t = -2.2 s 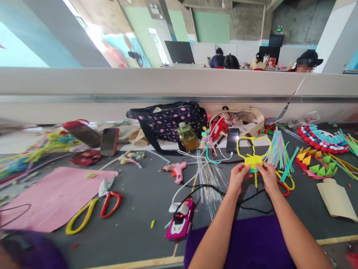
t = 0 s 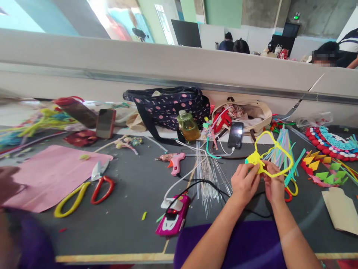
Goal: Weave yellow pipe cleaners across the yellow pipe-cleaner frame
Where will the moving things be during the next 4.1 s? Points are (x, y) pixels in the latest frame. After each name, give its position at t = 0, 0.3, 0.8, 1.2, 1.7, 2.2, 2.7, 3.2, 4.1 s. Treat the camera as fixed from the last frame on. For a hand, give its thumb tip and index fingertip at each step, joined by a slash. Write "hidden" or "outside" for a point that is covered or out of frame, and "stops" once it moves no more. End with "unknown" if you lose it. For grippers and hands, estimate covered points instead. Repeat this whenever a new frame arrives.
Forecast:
yellow pipe-cleaner frame with woven base: (261, 158) (258, 157) (255, 165) (254, 165) (255, 165) (257, 164) (254, 165) stops
left hand: (257, 174)/(261, 165) (260, 175)/(263, 163) (254, 165)/(253, 165) (254, 166)/(253, 168) (255, 168)/(255, 170) (257, 167)/(257, 167) (257, 168)/(256, 169) stops
right hand: (267, 166)/(262, 163) (261, 168)/(260, 161) (263, 166)/(262, 165) (270, 165)/(272, 157) (264, 166)/(262, 167) (267, 166)/(267, 167) (265, 166)/(266, 166) (264, 166)/(267, 163) (262, 167)/(262, 164)

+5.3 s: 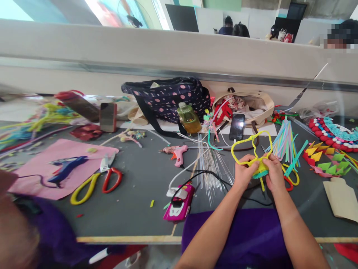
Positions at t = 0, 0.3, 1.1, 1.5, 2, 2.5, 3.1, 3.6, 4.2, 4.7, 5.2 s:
yellow pipe-cleaner frame with woven base: (257, 158) (254, 158) (254, 158) (252, 159) (252, 160) (250, 156) (259, 156) stops
left hand: (260, 162)/(258, 164) (259, 161)/(255, 161) (259, 161)/(255, 162) (257, 163)/(254, 162) (258, 162)/(254, 162) (255, 157)/(252, 160) (264, 163)/(263, 166) (263, 163)/(263, 164) (261, 161)/(262, 162) stops

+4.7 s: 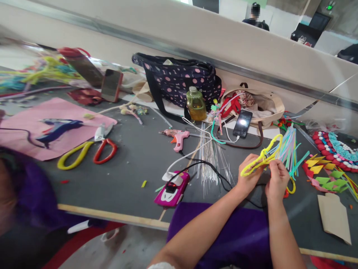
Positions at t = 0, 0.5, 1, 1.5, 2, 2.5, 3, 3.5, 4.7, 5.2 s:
yellow pipe-cleaner frame with woven base: (263, 158) (263, 158) (264, 160) (264, 159) (265, 159) (258, 160) (272, 160) (263, 160) stops
left hand: (265, 167)/(266, 164) (263, 164)/(266, 163) (265, 164)/(267, 166) (268, 166)/(265, 167) (270, 167)/(266, 168) (262, 162)/(258, 162) (267, 164)/(261, 159) (264, 161)/(267, 162) (257, 154)/(262, 161) (265, 163)/(262, 164)
right hand: (272, 161)/(269, 166) (267, 162)/(265, 166) (271, 161)/(268, 167) (272, 162)/(272, 164) (270, 161)/(274, 159) (274, 160)/(271, 160) (276, 161)/(275, 162) (268, 161)/(266, 162) (263, 163)/(261, 162) (267, 162)/(265, 160)

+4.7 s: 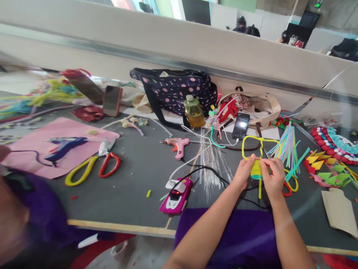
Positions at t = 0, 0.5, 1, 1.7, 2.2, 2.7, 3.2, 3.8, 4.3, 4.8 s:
left hand: (256, 155)/(262, 161) (264, 163)/(262, 164) (262, 164)/(259, 165) (256, 164)/(257, 162) (262, 165)/(258, 161) (260, 161)/(258, 163) (256, 162)/(255, 162) (261, 163)/(260, 162) stops
right hand: (263, 163)/(261, 162) (267, 161)/(264, 160) (263, 163)/(261, 162) (270, 163)/(269, 161) (263, 162)/(263, 161) (265, 162)/(264, 160) (261, 164)/(261, 162) (262, 164)/(267, 154) (267, 164)/(272, 160) (262, 165)/(262, 165)

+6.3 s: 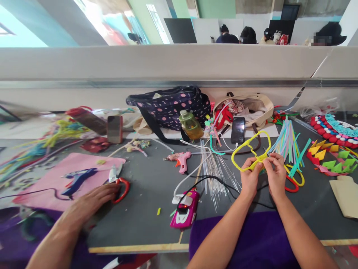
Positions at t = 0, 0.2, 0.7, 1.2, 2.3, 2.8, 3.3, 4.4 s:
right hand: (266, 161)/(265, 162) (265, 161)/(264, 163) (264, 162)/(264, 163) (264, 163)/(263, 160) (266, 162)/(264, 160) (266, 161)/(268, 159) (264, 160)/(270, 154) (264, 160)/(265, 157)

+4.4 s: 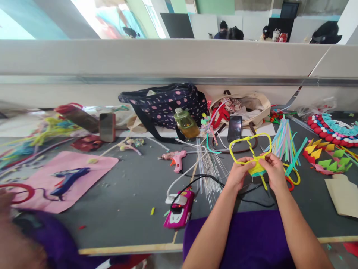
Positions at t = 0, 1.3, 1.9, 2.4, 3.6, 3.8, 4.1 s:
yellow pipe-cleaner frame with woven base: (255, 158) (253, 151) (256, 157) (256, 159) stops
left hand: (256, 162)/(255, 162) (256, 164)/(254, 154) (252, 158)/(254, 157) (256, 161)/(257, 162) (256, 161)/(253, 164) stops
right hand: (259, 159)/(261, 157) (257, 166)/(253, 158) (260, 160)/(272, 148) (261, 160)/(271, 148) (261, 160)/(263, 154) stops

